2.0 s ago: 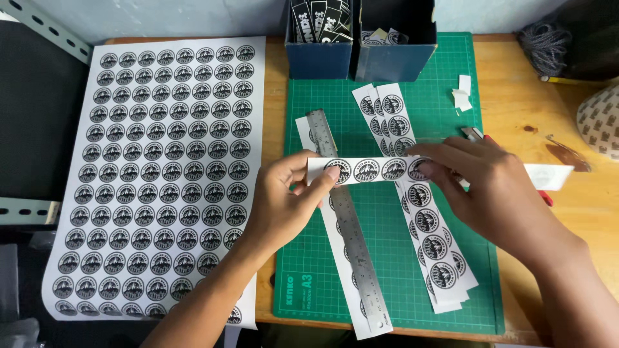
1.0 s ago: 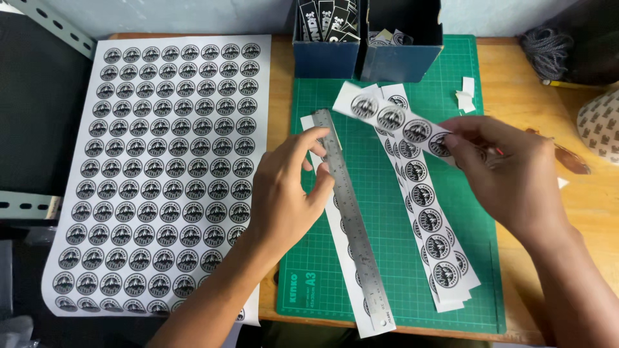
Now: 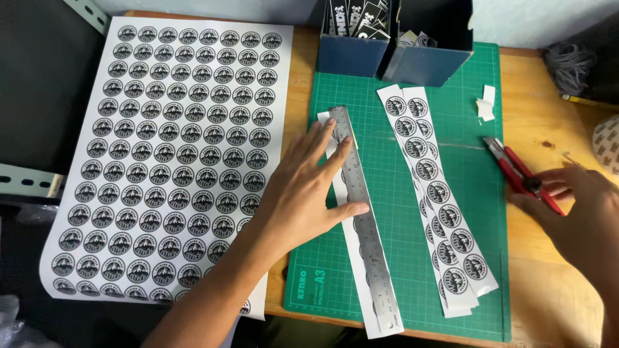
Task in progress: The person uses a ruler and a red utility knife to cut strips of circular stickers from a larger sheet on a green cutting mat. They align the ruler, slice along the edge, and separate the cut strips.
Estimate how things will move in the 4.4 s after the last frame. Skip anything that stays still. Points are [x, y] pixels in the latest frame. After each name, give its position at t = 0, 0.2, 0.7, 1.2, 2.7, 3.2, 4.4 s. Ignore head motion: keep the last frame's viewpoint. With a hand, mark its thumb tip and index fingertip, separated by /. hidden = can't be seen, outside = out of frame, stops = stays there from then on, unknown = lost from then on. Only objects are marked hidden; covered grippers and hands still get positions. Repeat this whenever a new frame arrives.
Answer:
steel ruler: [364, 218] [365, 218] [360, 223] [362, 222] [364, 215] [366, 215] [367, 232]
red utility knife: [522, 176] [532, 174] [454, 176] [470, 161] [402, 172] [402, 172] [437, 135]
left hand: [367, 209]/[350, 138] [369, 210]/[350, 140] [365, 218]/[345, 154] [364, 220]/[347, 144] [369, 205]/[348, 127] [369, 204]/[348, 128] [373, 215]/[349, 149]
right hand: [513, 197]/[537, 179] [526, 190]/[547, 178] [439, 181]/[448, 170] [450, 171]/[448, 158] [398, 185]/[395, 148] [397, 185]/[394, 148] [430, 145]/[439, 121]

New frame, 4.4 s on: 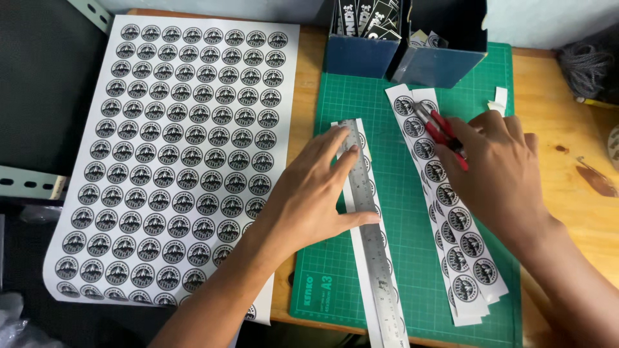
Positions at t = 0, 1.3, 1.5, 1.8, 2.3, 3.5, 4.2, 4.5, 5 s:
steel ruler: [372, 238] [369, 234] [368, 234] [368, 235] [372, 216] stops
strip of round stickers: [370, 236] [371, 237] [371, 237] [371, 237] [398, 206] [400, 211] stops
left hand: [379, 220]/[355, 152] [373, 202]/[348, 154] [373, 202]/[350, 154] [375, 201]/[353, 151] [386, 180]/[364, 124] [396, 163]/[377, 174] [382, 163]/[367, 176] [390, 162]/[375, 172] [391, 160]/[375, 175]
right hand: [438, 148]/[447, 123] [371, 130]/[357, 71] [368, 135]/[373, 81] [368, 154]/[374, 86] [413, 133]/[415, 81] [399, 166]/[389, 166] [392, 168]/[382, 170] [392, 161]/[384, 156] [391, 167]/[380, 169]

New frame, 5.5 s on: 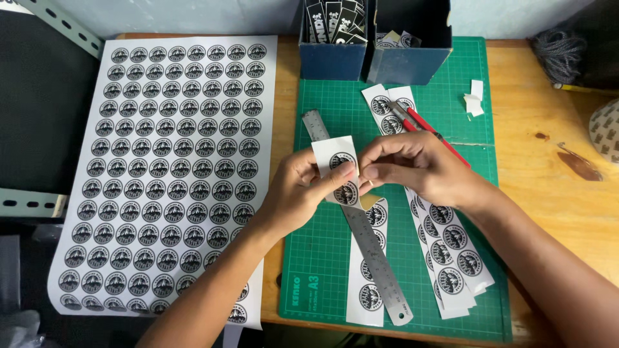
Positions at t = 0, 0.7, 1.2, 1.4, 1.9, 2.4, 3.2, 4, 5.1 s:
steel ruler: [355, 214] [355, 214] [355, 214] [355, 214] [355, 214] [355, 214] [355, 214] [355, 221] [444, 180]
left hand: [359, 169]/[348, 182] [361, 162]/[346, 175] [365, 167]/[346, 187] [366, 167]/[344, 191] [361, 160]/[343, 183] [350, 166]/[354, 165] [326, 147]/[306, 104] [307, 152]/[313, 111] [351, 183]/[365, 145]
right hand: [364, 173]/[356, 177] [361, 170]/[357, 170] [364, 173]/[359, 174] [367, 170]/[365, 170] [374, 156]/[373, 155] [434, 102]/[431, 111] [399, 152]/[409, 148] [350, 236]/[343, 192] [441, 206]/[436, 167]

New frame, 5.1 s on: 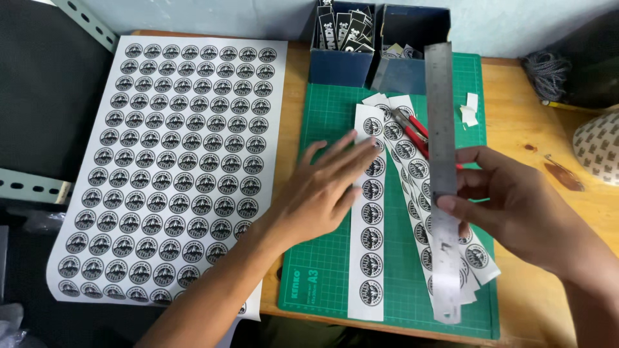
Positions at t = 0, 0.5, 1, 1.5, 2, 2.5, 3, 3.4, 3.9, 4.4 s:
steel ruler: [443, 184] [379, 211] [370, 207] [377, 202] [378, 198] [379, 196] [380, 197] [378, 198] stops
red utility knife: [422, 141] [422, 141] [422, 141] [443, 129] [438, 124] [446, 114] [451, 111] [448, 107] [389, 132] [384, 150]
strip of round stickers: [371, 209] [374, 228] [373, 222] stops
left hand: [356, 183]/[371, 146] [370, 224]/[353, 166] [373, 224]/[354, 158] [384, 218]/[359, 153] [383, 216]/[358, 145] [389, 220]/[358, 142] stops
right hand: [440, 207]/[436, 171] [380, 218]/[372, 165] [426, 167]/[441, 140] [442, 153]/[453, 135] [429, 151]/[434, 129] [437, 142]/[433, 116] [429, 150]/[437, 124] [420, 150]/[427, 100] [377, 162]/[369, 119] [380, 195]/[374, 151]

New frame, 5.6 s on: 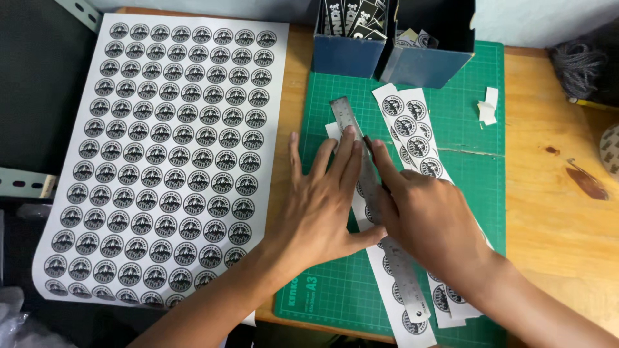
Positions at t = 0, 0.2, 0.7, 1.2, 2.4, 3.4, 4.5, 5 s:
steel ruler: [377, 207] [378, 209] [378, 214] [378, 215] [375, 218] [376, 219] [379, 219] [375, 223]
red utility knife: [381, 168] [394, 184] [432, 136] [444, 144] [444, 144] [444, 144] [482, 179] [468, 189]
left hand: [390, 230]/[358, 144] [394, 232]/[358, 146] [392, 235]/[352, 153] [390, 233]/[350, 159] [387, 238]/[351, 157] [383, 220]/[351, 165] [381, 221]/[372, 165] [381, 221]/[362, 171]
right hand: [383, 192]/[375, 144] [397, 201]/[388, 153] [426, 152]/[441, 108] [368, 136]/[375, 136] [408, 136]/[399, 125] [487, 135]/[506, 117] [417, 195]/[456, 198] [407, 209]/[441, 204]

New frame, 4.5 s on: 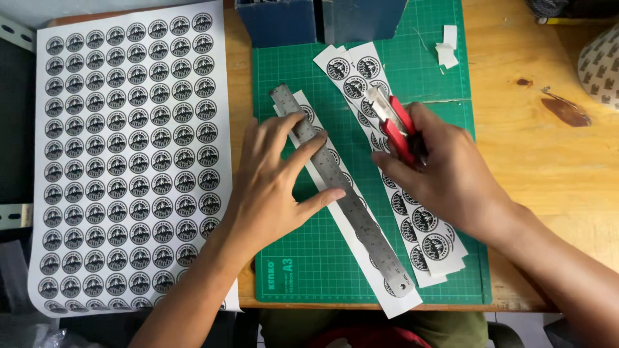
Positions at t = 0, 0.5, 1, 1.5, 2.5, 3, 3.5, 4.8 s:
steel ruler: [339, 189] [335, 195] [345, 184] [346, 182] [359, 193] [359, 197] [378, 192] [421, 151]
red utility knife: [399, 130] [391, 144] [345, 192] [361, 173] [359, 181] [359, 180] [406, 154] [483, 114]
strip of round stickers: [345, 201] [345, 202] [345, 202] [345, 202] [345, 202] [345, 202] [345, 202] [284, 192]
left hand: [343, 191]/[323, 135] [342, 191]/[313, 143] [280, 135]/[271, 103] [288, 143]/[270, 94] [283, 143]/[296, 124] [287, 146]/[301, 127] [279, 149]/[280, 141] [284, 170]/[314, 140]
right hand: [377, 157]/[415, 153] [370, 174]/[403, 162] [364, 214]/[370, 205] [363, 202]/[379, 186] [357, 199]/[373, 188] [356, 200]/[374, 190] [379, 196]/[398, 185] [431, 150]/[465, 139]

